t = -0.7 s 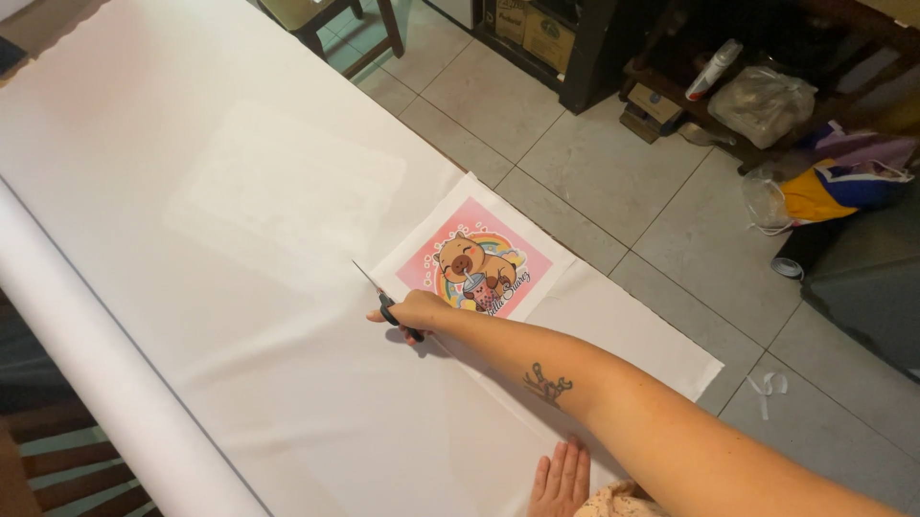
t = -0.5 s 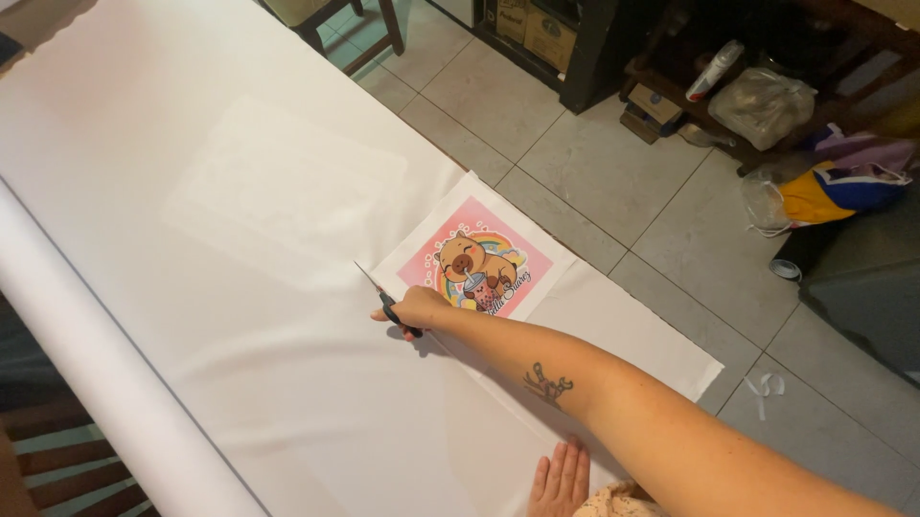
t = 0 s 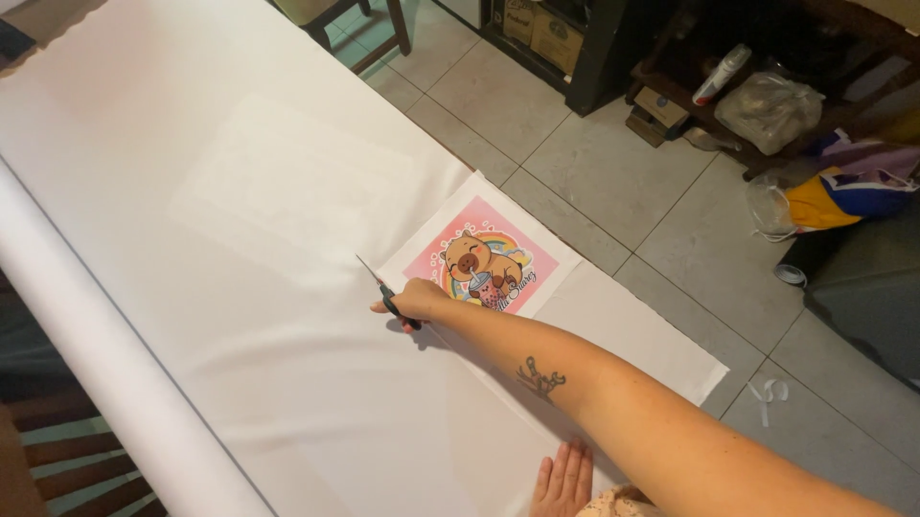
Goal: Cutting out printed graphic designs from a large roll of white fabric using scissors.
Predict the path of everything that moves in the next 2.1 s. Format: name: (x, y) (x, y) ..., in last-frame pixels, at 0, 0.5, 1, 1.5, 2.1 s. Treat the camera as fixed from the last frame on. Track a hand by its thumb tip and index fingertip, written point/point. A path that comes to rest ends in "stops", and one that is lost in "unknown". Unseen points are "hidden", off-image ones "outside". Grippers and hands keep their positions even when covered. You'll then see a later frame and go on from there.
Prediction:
black-handled scissors: (387, 294) (523, 377) (618, 371) (622, 377) (653, 387)
large white fabric sheet on a roll: (270, 269) (270, 269) (289, 324) (278, 334) (302, 356)
left hand: (587, 476)/(589, 450) (602, 487)/(590, 452) (572, 488)/(553, 504) outside (605, 488)/(594, 455)
right hand: (372, 309)/(403, 319) (527, 407)/(558, 400) (649, 394)/(650, 366) (658, 396)/(651, 368) (669, 417)/(673, 402)

